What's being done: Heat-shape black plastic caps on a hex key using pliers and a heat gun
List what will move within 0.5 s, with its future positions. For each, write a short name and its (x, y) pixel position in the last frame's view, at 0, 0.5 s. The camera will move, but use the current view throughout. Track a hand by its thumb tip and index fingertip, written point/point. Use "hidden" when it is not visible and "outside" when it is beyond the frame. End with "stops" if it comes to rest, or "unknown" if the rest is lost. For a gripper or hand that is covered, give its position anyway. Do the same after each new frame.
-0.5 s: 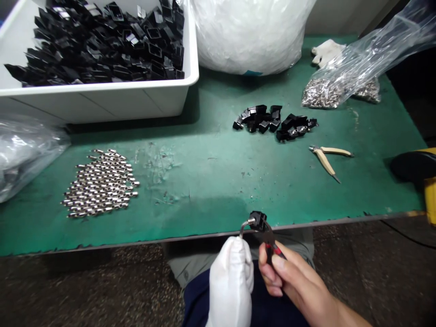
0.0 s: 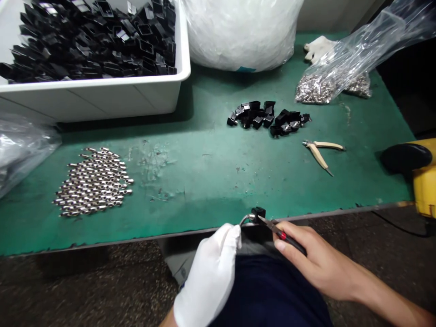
left hand: (237, 230)/(238, 249) (241, 222)/(237, 243)

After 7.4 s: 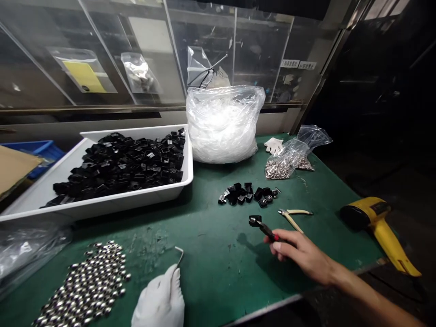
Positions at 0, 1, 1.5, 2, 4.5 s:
red and black pliers: (274, 236) (236, 282) (227, 291) hidden (235, 322)
black plastic cap: (255, 220) (244, 250) (234, 258) (251, 270) (253, 288)
right hand: (274, 241)/(266, 245) (232, 298)/(229, 280) (264, 270)/(253, 264) (256, 277)/(244, 266) (261, 301)/(249, 280)

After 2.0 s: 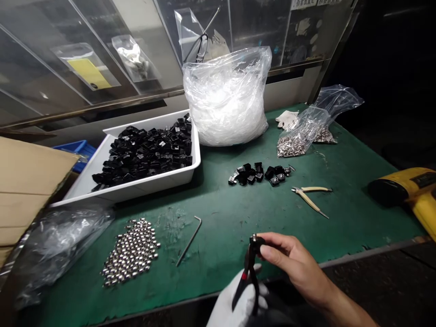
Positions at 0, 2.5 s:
black plastic cap: (257, 243) (261, 258)
right hand: (261, 249)/(251, 239) (265, 269)/(256, 251)

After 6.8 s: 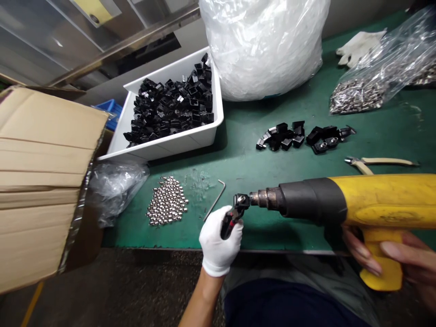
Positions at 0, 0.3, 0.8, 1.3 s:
right hand: (381, 243)/(360, 254) (384, 241)/(359, 249) (384, 245)/(356, 247) (387, 246)/(351, 234)

